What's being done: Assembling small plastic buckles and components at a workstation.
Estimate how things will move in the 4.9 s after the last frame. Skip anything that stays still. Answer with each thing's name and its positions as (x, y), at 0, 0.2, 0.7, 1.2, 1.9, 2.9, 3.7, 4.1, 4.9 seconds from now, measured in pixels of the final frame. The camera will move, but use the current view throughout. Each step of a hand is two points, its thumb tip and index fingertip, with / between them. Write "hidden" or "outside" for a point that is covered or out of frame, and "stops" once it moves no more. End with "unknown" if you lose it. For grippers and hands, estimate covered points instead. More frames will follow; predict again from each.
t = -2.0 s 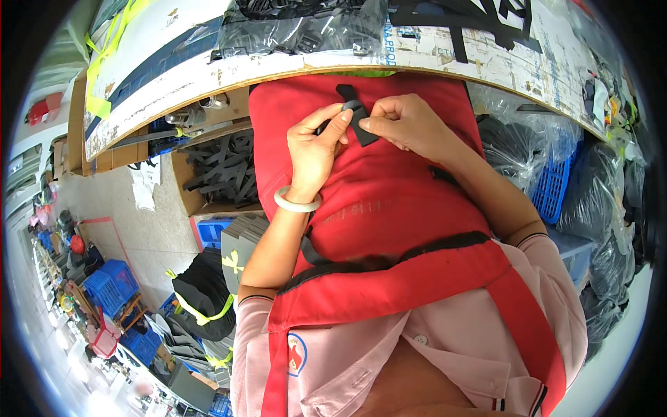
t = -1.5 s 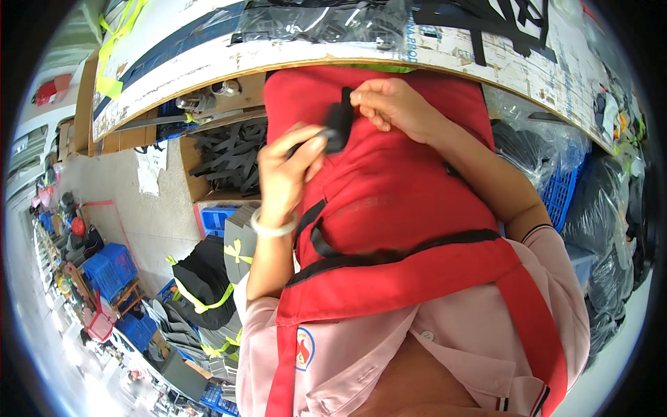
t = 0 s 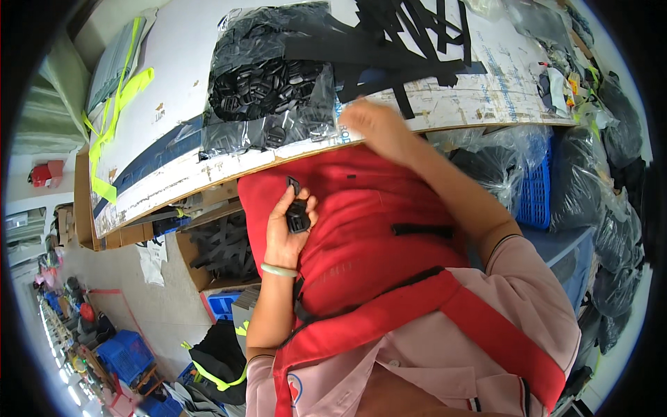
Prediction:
black webbing strap: hidden hidden hidden (367, 81) (358, 212) (365, 207) (319, 224) hidden hidden
black plastic buckle: (294, 187) (305, 192) (315, 192) (311, 205) (308, 196) (306, 194) (279, 243) hidden hidden
black webbing strap: (404, 94) (404, 94) (404, 94) (404, 94) (404, 94) (404, 94) (404, 94) (397, 108) (328, 216)
handful of black plastic buckles: (297, 217) (306, 220) (299, 209) (304, 226) (297, 215) (302, 224) (252, 260) (234, 274) (290, 247)
left hand: (293, 189)/(301, 190) (301, 196)/(309, 197) (316, 200)/(318, 200) (308, 203)/(308, 200) (315, 205)/(311, 195) (298, 197)/(305, 192) (267, 244)/(272, 236) (223, 265)/(219, 253) (289, 227)/(298, 219)
right hand: (345, 130)/(345, 127) (363, 110)/(361, 96) (368, 118)/(362, 109) (367, 104)/(368, 101) (326, 197)/(330, 202) (315, 200)/(316, 196) (316, 177)/(317, 180) (365, 137)/(361, 122) (309, 227)/(300, 219)

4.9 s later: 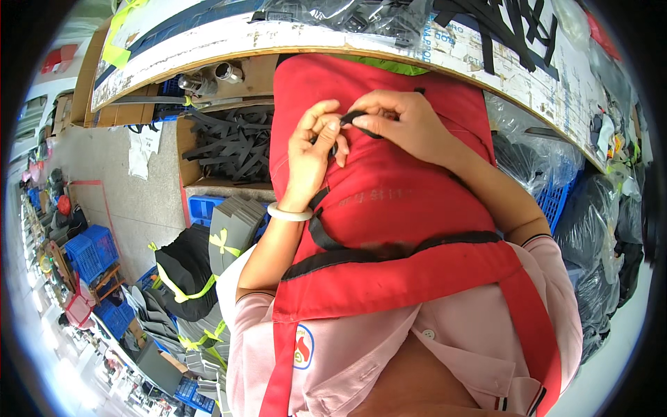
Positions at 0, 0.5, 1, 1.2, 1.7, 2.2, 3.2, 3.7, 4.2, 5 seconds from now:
black webbing strap: (380, 125) (379, 133) (385, 133) (386, 132) (374, 126) (366, 117) hidden hidden hidden hidden
black plastic buckle: (336, 123) (345, 122) (346, 110) (347, 107) (351, 106) (349, 103) hidden hidden hidden hidden
bunch of black webbing straps: hidden hidden hidden hidden hidden hidden outside (486, 51) (478, 52) (478, 52)
black webbing strap: hidden hidden hidden hidden hidden hidden hidden (465, 24) (446, 47) (400, 103)
black plastic buckle: hidden hidden hidden hidden hidden hidden hidden (287, 102) (334, 99) (344, 96)
handful of black plastic buckles: (325, 144) (318, 144) (326, 137) (325, 135) (322, 130) (319, 124) (209, 163) hidden hidden hidden
left hand: (334, 120)/(346, 117) (344, 131)/(353, 127) (348, 123)/(349, 114) (349, 121)/(347, 110) (347, 119)/(351, 112) (341, 107)/(347, 102) (198, 150)/(203, 142) (285, 106)/(285, 91) (328, 96)/(336, 93) (351, 98)/(351, 91)
right hand: (362, 125)/(353, 115) (358, 117)/(354, 116) (364, 110)/(360, 119) (366, 104)/(359, 113) (365, 105)/(356, 105) (367, 108)/(368, 104) outside (462, 32)/(466, 19) (435, 28)/(425, 18) (377, 82)/(370, 89)

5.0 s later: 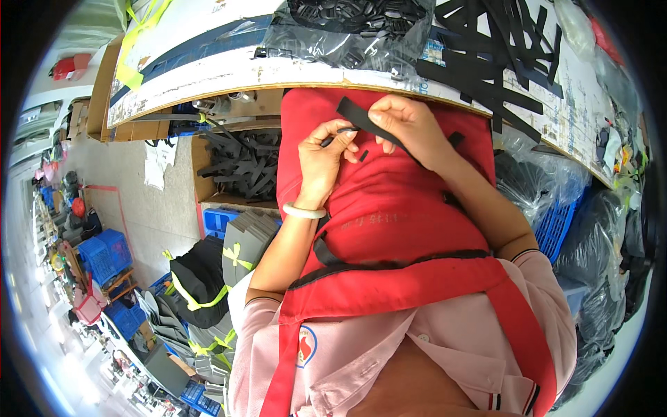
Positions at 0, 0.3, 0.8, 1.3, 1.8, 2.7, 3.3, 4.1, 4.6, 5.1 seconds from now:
black webbing strap: (396, 139) (395, 157) (394, 160) (391, 157) (362, 141) (276, 153) hidden hidden hidden hidden
black plastic buckle: (345, 130) (342, 120) (343, 124) (348, 120) (348, 123) (212, 166) hidden hidden hidden hidden
black webbing strap: hidden hidden hidden hidden hidden (467, 83) (438, 114) (389, 157) (378, 182) (405, 178)
black plastic buckle: hidden hidden hidden hidden hidden (195, 210) (337, 151) (338, 132) (349, 136) (348, 147)
left hand: (351, 132)/(351, 125) (343, 128)/(343, 124) (342, 133)/(339, 124) (346, 135)/(351, 130) (343, 130)/(344, 123) (187, 190)/(188, 179) (327, 145)/(337, 132) (336, 142)/(339, 133) (346, 142)/(343, 132) (346, 151)/(343, 137)
right hand: (374, 119)/(367, 124) (373, 135)/(373, 144) (361, 127)/(356, 136) (364, 117)/(354, 122) (369, 137)/(384, 146) (433, 83)/(437, 63) (430, 112)/(427, 101) (367, 134)/(363, 135) (358, 166)/(361, 167) (382, 222)/(377, 210)

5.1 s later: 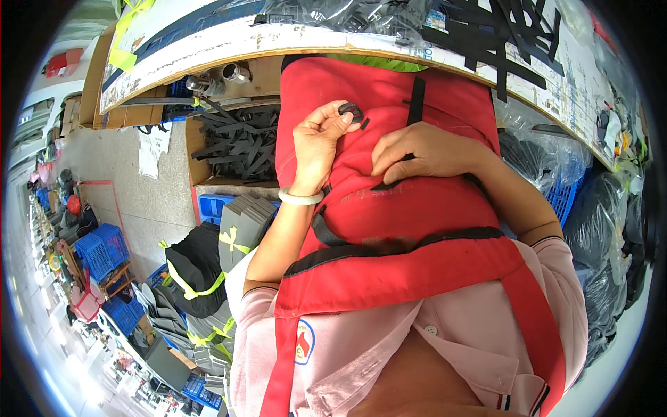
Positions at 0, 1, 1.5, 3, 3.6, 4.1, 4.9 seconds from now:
black webbing strap: (413, 141) (396, 132) (379, 123) hidden hidden hidden hidden
handful of black plastic buckles: hidden hidden hidden hidden outside (367, 53) (359, 128)
left hand: (349, 117)/(346, 103) (353, 119)/(344, 92) (341, 106)/(354, 104) (338, 2)/outside outside (381, 44)/(386, 41) (362, 99)/(381, 104)
right hand: (391, 187)/(384, 176) (372, 100)/(366, 114) (365, 105)/(365, 104) (363, 119)/(365, 122) (370, 111)/(369, 111) (411, 35)/(401, 29) (359, 100)/(359, 97)

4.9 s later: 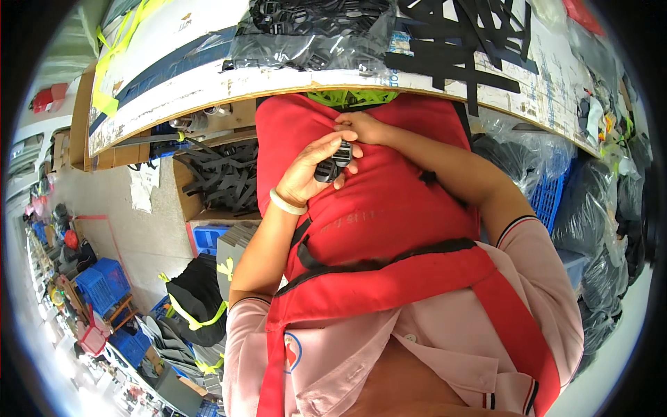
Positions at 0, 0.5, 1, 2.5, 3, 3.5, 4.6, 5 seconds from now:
handful of black plastic buckles: (332, 165) (342, 168) (335, 169) (326, 146) (327, 163) (322, 159) (308, 172) (302, 177)
black webbing strap: hidden hidden hidden (396, 163) (385, 160) (356, 138) hidden hidden
black plastic buckle: hidden (345, 150) (351, 126) (347, 126) (345, 123) (339, 127) hidden hidden
left hand: (333, 136)/(352, 137) (360, 157)/(348, 121) (345, 145)/(351, 134) (346, 138)/(344, 131) (339, 136)/(344, 131) (332, 129)/(334, 123) (229, 181)/(241, 171) (317, 160)/(319, 152)
right hand: (334, 130)/(334, 125) (351, 147)/(349, 152) (363, 128)/(361, 136) (360, 125)/(361, 142) (356, 123)/(346, 127) (359, 140)/(375, 149) (305, 167)/(306, 172) (329, 149)/(333, 155)

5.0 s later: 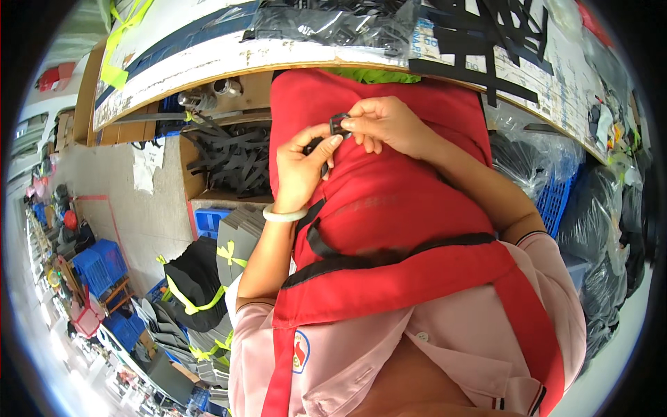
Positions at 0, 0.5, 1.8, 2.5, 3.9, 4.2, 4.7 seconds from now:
handful of black plastic buckles: (317, 154) (336, 154) (336, 130) (338, 145) (211, 207) (334, 185) (326, 156)
black webbing strap: (464, 73) (459, 73) (410, 148) (400, 148) (265, 150) hidden hidden
black plastic buckle: (340, 125) (350, 122) (357, 106) (356, 110) hidden hidden hidden
black plastic buckle: hidden hidden hidden hidden hidden (327, 164) (335, 126)
left hand: (334, 137)/(336, 129) (342, 124)/(351, 130) (359, 119)/(361, 109) (352, 126)/(356, 113) (214, 189)/(184, 169) (343, 172)/(326, 116) (330, 127)/(338, 124)
right hand: (347, 125)/(350, 133) (435, 70)/(436, 57) (379, 108)/(378, 121) (369, 104)/(357, 107) (352, 121)/(352, 129) (333, 156)/(331, 160) (377, 111)/(374, 110)

